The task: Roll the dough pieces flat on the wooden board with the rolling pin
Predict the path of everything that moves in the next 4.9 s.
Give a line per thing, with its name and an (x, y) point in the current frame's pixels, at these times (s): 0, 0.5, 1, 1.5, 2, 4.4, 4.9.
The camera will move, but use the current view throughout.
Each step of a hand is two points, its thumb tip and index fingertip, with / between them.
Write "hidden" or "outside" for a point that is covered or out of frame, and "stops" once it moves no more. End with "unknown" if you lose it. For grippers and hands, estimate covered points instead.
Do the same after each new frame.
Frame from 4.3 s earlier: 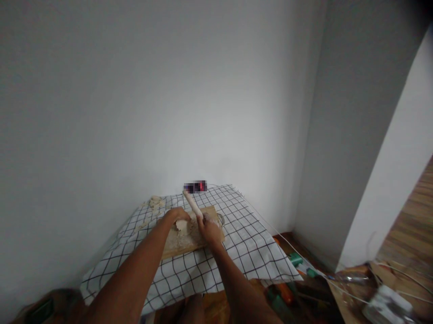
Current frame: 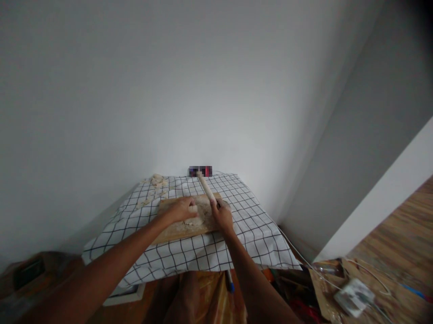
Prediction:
pale wooden rolling pin: (208, 192) (210, 192) (191, 216) (195, 210) (194, 217) (193, 213) (193, 207)
left hand: (198, 215)/(194, 208) (188, 206)/(189, 200) unknown
right hand: (212, 199)/(210, 204) (212, 199)/(211, 205) (197, 219)/(197, 213) (205, 200)/(203, 200) (206, 212)/(205, 211) (204, 208)/(202, 207) (203, 197)/(202, 196)

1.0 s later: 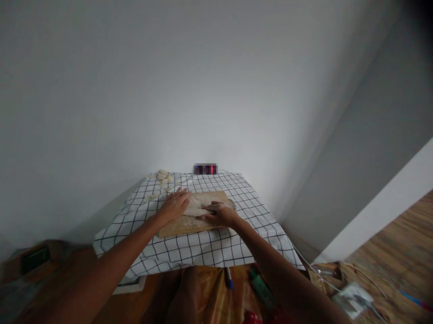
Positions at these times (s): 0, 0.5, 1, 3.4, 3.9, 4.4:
pale wooden rolling pin: (197, 212) (200, 207) (200, 213) (198, 210) (198, 203) (198, 203)
right hand: (203, 215)/(203, 210) (210, 197)/(208, 198) (211, 209)/(210, 208) (209, 205)/(207, 204) (208, 194)/(207, 194) (207, 193)/(205, 193)

